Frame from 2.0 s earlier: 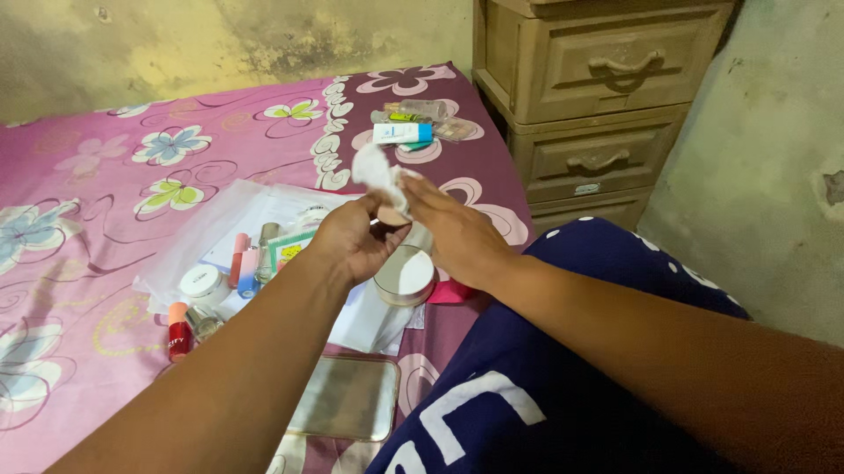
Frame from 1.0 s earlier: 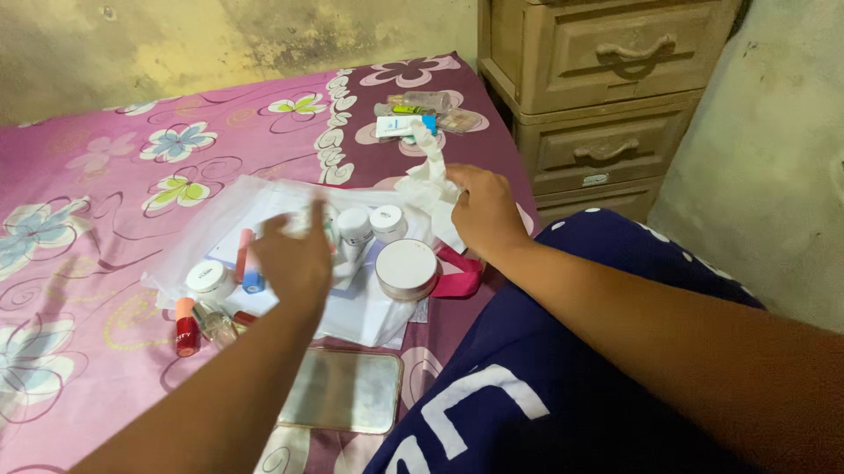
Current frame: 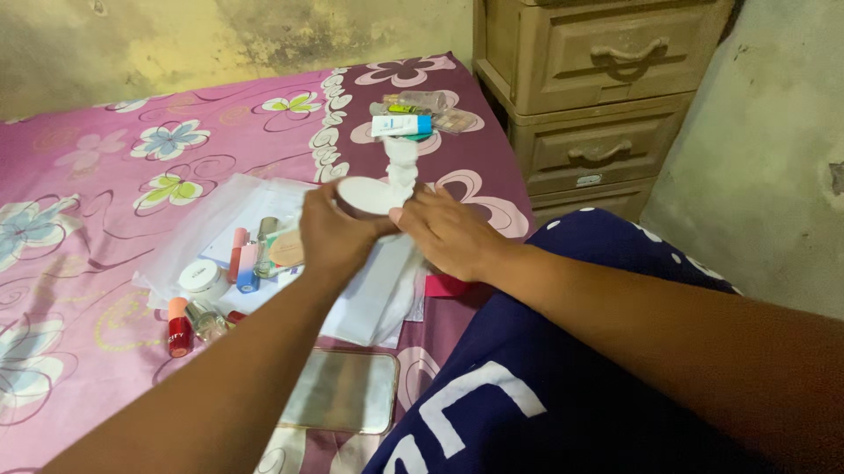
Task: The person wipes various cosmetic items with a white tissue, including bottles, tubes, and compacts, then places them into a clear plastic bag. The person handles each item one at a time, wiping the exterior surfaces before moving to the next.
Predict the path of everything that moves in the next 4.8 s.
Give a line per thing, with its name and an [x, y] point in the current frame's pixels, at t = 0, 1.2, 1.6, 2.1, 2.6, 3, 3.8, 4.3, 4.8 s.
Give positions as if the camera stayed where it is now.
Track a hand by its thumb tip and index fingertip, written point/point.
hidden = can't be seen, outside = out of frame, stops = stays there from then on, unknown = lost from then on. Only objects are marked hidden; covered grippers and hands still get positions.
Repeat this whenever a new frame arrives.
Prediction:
white tissue: [402, 171] [382, 178] [415, 188] [430, 163] [406, 144] [443, 198] [428, 221] [446, 172] [432, 127]
round powder jar with white lid: [368, 199] [384, 207] [390, 201] [381, 177] [387, 210] [391, 235] [378, 250] [370, 259] [370, 259]
left hand: [405, 226]/[367, 188] [427, 227]/[392, 195] [381, 154]/[408, 172] [346, 161]/[407, 178] [377, 172]/[423, 194] [421, 249]/[368, 221] [417, 255]/[353, 188] [392, 161]/[371, 147] [388, 150]/[376, 143]
right hand: [399, 214]/[389, 208] [405, 205]/[393, 187] [417, 219]/[402, 190] [405, 209]/[414, 175] [405, 212]/[408, 178] [456, 165]/[457, 192] [434, 264]/[423, 260] [449, 164]/[447, 154] [430, 123]/[430, 117]

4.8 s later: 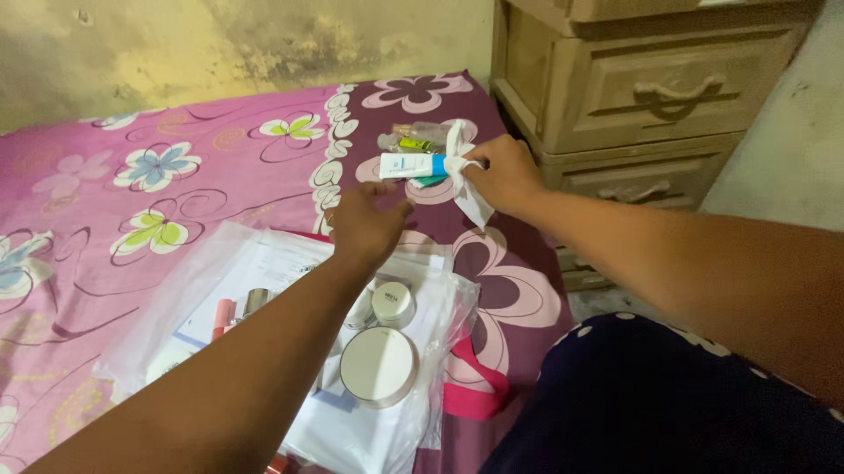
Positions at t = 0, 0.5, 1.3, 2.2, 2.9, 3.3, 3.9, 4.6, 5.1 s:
white tissue: [464, 174] [448, 161] [409, 172] [375, 192] [356, 241] [398, 232] [446, 237] [456, 198] [446, 257]
white tube with blue cap: [413, 166] [419, 153] [379, 147] [359, 146] [329, 153] [372, 149] [409, 195] [466, 278] [371, 222]
left hand: [410, 206]/[394, 193] [407, 202]/[391, 190] [364, 157]/[398, 172] [328, 130]/[411, 157] [302, 133]/[386, 138] [340, 140]/[392, 146] [390, 145]/[413, 169] [441, 171]/[483, 183] [329, 169]/[367, 166]
right hand: [462, 169]/[462, 160] [459, 160]/[453, 148] [409, 180]/[414, 163] [413, 251]/[382, 210] [384, 293]/[376, 220] [418, 220]/[394, 219] [448, 263]/[451, 234] [459, 205]/[461, 215] [445, 241]/[436, 259]

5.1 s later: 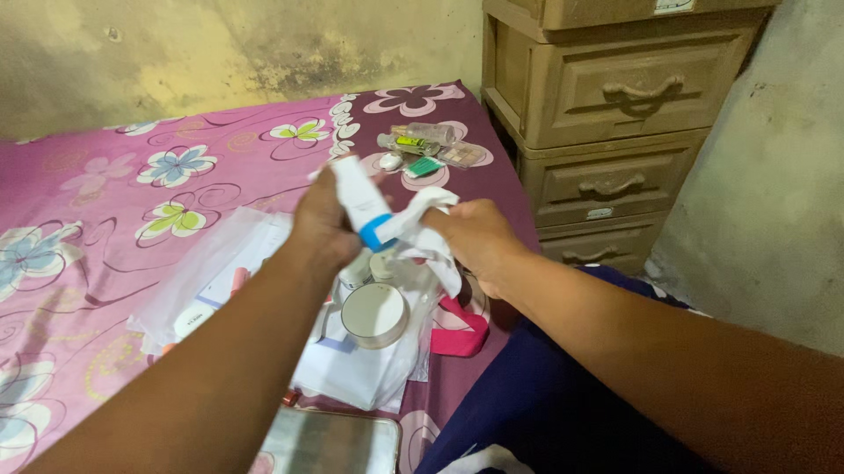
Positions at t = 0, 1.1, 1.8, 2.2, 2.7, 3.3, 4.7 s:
white tissue: [425, 230] [435, 261] [460, 184] [464, 176] [469, 183] [463, 183] [441, 182]
white tube with blue cap: [363, 203] [350, 231] [367, 249] stops
pack of green cotton swabs: [422, 167] [422, 167] [422, 167] [422, 167] [422, 167] [404, 165] [417, 202]
left hand: [328, 163]/[360, 161] [337, 233]/[318, 230] [380, 218]/[347, 186] [446, 230]/[433, 192] [446, 203]/[428, 187] [394, 188]/[391, 172] [394, 167]/[397, 183]
right hand: [423, 217]/[417, 233] [434, 250]/[440, 273] [468, 191]/[471, 198] [470, 190]/[471, 194] [476, 188]/[473, 196] [470, 189]/[467, 183] [448, 198]/[434, 184]

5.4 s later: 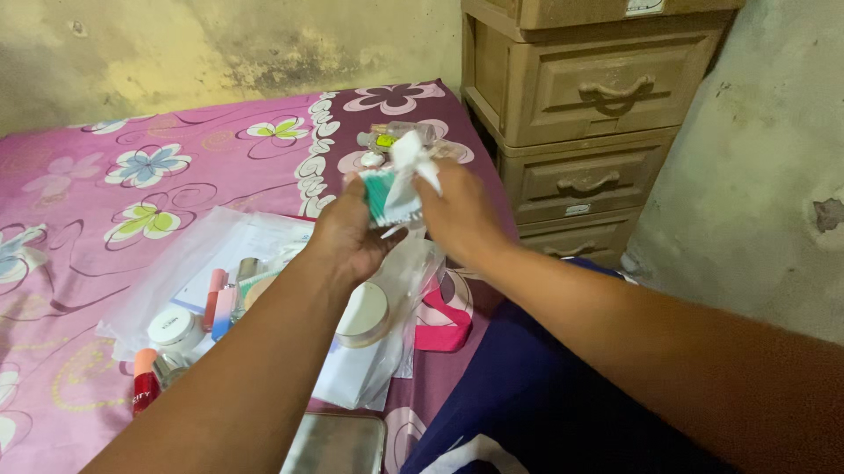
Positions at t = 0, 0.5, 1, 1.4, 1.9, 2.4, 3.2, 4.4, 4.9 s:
white tissue: [410, 165] [371, 218] [379, 251] [435, 236] [429, 241] [434, 241] [490, 195] [497, 188] [495, 186]
pack of green cotton swabs: [385, 196] [369, 212] [355, 227] [347, 249] [333, 262] hidden hidden [330, 253] [330, 253]
left hand: [357, 176]/[390, 179] [338, 178]/[404, 187] [346, 210]/[366, 208] [327, 231]/[326, 235] [336, 259]/[297, 238] [352, 236]/[321, 211] [432, 199]/[445, 199] [440, 156]/[422, 152] [456, 181]/[444, 156]
right hand: [417, 176]/[416, 172] [372, 248]/[364, 242] [385, 274]/[377, 252] [440, 235]/[439, 239] [434, 243]/[435, 249] [439, 245]/[437, 251] [517, 160]/[484, 168] [519, 166]/[486, 174] [515, 161]/[492, 165]

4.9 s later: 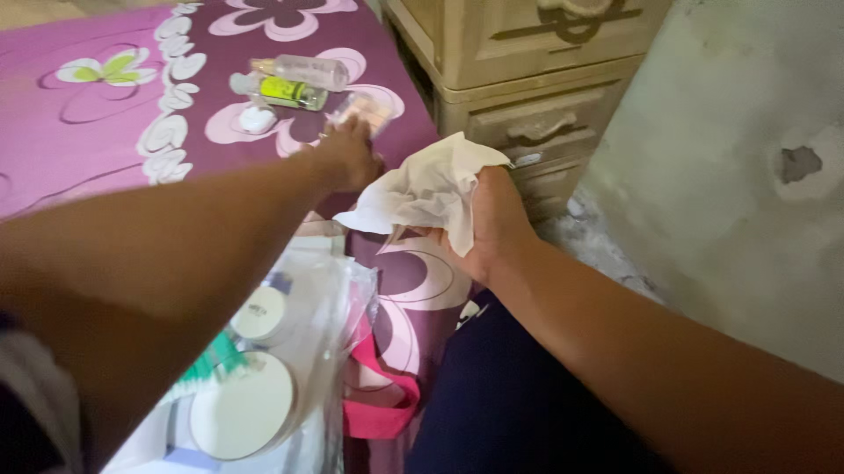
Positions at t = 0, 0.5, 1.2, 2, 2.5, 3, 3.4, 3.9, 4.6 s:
white tissue: [425, 191] [452, 190] [443, 199] [290, 232] [277, 248] [252, 235] [326, 208] [358, 221] [236, 302]
small eyeshadow palette: [364, 113] [369, 152] [366, 146] hidden hidden hidden [284, 244] [304, 233] [193, 230]
left hand: [381, 159]/[364, 122] [346, 189]/[344, 187] [354, 141]/[349, 151] [221, 188]/[327, 193] [211, 189]/[334, 193] [209, 191]/[315, 186] [262, 195]/[305, 186] [293, 204]/[292, 183] [171, 217]/[171, 213]
right hand: [453, 153]/[419, 158] [473, 153]/[439, 162] [468, 159]/[432, 168] [310, 278]/[303, 245] [271, 308]/[288, 268] [245, 303]/[296, 303] [327, 216]/[311, 213] [351, 214]/[331, 211] [228, 335]/[197, 327]

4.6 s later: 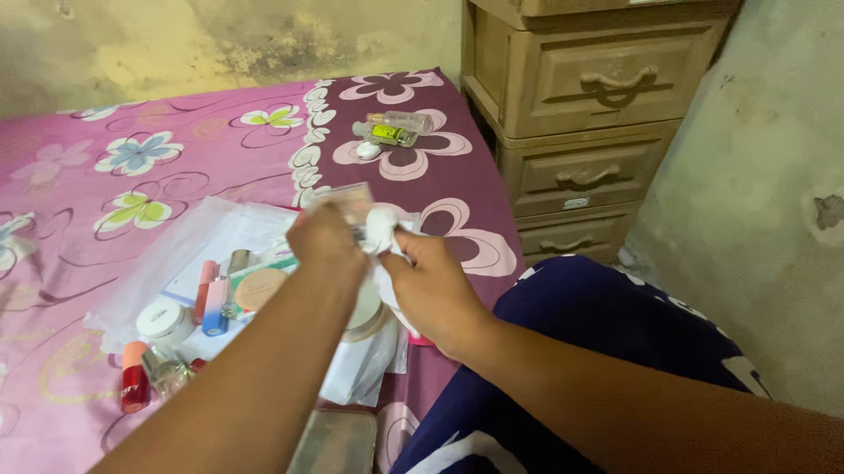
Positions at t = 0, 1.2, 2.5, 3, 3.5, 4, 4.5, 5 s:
white tissue: [384, 237] [418, 265] [420, 169] [426, 177] [430, 171] [402, 176] [400, 162] [412, 171]
small eyeshadow palette: [343, 205] [248, 229] hidden hidden [248, 230] stops
small white round container: [368, 150] [368, 150] [368, 150] [369, 169] [370, 188] hidden hidden hidden
left hand: [324, 200]/[319, 200] [240, 234]/[223, 246] [387, 175]/[384, 162] [383, 157]/[384, 155] [382, 165]/[385, 167] [360, 140]/[419, 162] [371, 136]/[419, 148] [406, 164]/[424, 157]
right hand: [378, 256]/[358, 252] [430, 238]/[401, 236] [435, 142]/[416, 144] [441, 152]/[421, 153] [446, 141]/[428, 145] [407, 180]/[412, 194] [409, 163]/[406, 176] [418, 158]/[407, 181]

